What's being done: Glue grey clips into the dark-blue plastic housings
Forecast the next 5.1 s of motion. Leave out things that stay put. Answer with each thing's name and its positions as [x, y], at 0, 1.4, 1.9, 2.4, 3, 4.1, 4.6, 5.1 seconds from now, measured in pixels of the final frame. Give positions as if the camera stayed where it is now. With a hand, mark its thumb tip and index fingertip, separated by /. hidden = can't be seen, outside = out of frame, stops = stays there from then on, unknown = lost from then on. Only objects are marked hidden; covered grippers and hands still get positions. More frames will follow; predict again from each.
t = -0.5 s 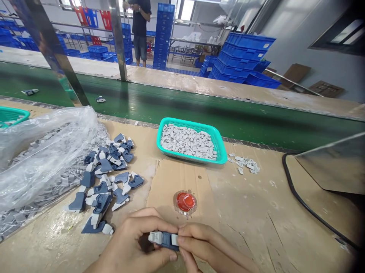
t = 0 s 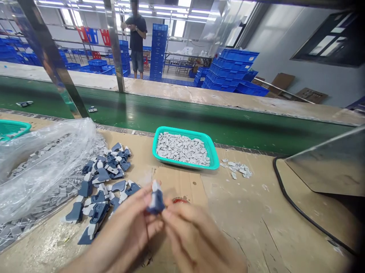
dark-blue plastic housing: [156, 199] [133, 114] [133, 114] [133, 114] [133, 114] [133, 114] hidden hidden
dark-blue plastic housing: hidden [118, 152] [124, 174] [137, 218] [152, 218] [147, 227] [155, 238] [132, 190]
small grey clip: hidden [210, 193] [202, 201] [193, 210] [189, 208] [188, 210] [171, 238] [138, 196]
left hand: [157, 194]/[161, 186] [121, 150]/[123, 144] unknown
right hand: [179, 222]/[169, 207] [211, 195]/[206, 192] unknown

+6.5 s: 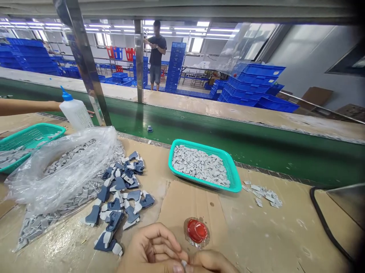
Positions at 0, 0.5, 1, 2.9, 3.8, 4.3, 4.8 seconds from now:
dark-blue plastic housing: [113, 221] [116, 221] [134, 216] [142, 190] [158, 128] stops
dark-blue plastic housing: [107, 243] [107, 243] [107, 243] [107, 243] [107, 243] [107, 243] [114, 234]
small grey clip: [184, 263] [196, 245] [204, 233] [139, 196] hidden hidden hidden
left hand: outside/[179, 250] [123, 224]/[122, 205] [130, 223]/[131, 206] [147, 184]/[152, 182] [170, 147]/[174, 136] [183, 262]/[177, 260] [127, 248]/[135, 234]

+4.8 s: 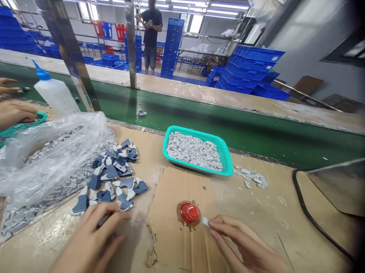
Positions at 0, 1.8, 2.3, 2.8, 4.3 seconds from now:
dark-blue plastic housing: [104, 220] [167, 237] [147, 198] [150, 109] [135, 112]
small grey clip: [205, 221] [175, 238] hidden hidden hidden
left hand: [120, 231]/[128, 218] [175, 250]/[164, 229] [149, 189]/[157, 177] [157, 112]/[154, 107] [186, 249]/[180, 232]

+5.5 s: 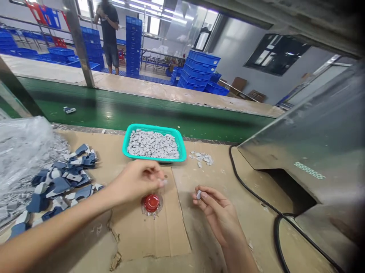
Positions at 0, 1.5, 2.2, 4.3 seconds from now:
dark-blue plastic housing: [50, 215] [41, 245] [61, 223] hidden
small grey clip: [198, 195] [160, 205] [156, 197] hidden
small grey clip: [165, 182] [220, 169] stops
left hand: [166, 185]/[164, 186] [72, 235]/[78, 220] [72, 226]/[66, 211] [130, 112]/[126, 107]
right hand: [199, 193]/[198, 189] [166, 210]/[165, 204] [162, 203]/[158, 202] [175, 150]/[172, 150]

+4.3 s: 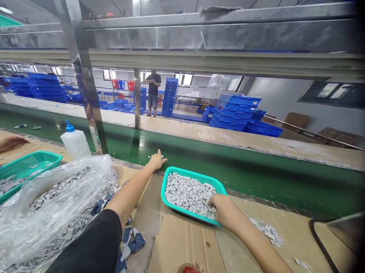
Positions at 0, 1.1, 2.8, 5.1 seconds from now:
dark-blue plastic housing: hidden hidden [131, 215] outside
left hand: [167, 156]/[164, 151] [91, 248]/[95, 222] [132, 211]/[135, 203] outside
right hand: [215, 209]/[211, 207] [207, 201]/[208, 200] outside unknown

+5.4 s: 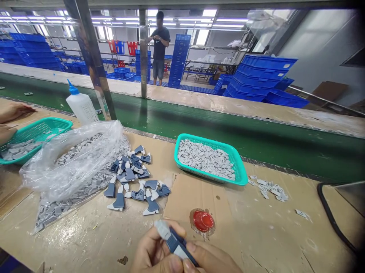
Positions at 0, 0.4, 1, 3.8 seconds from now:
dark-blue plastic housing: [156, 196] [144, 161] hidden [141, 121]

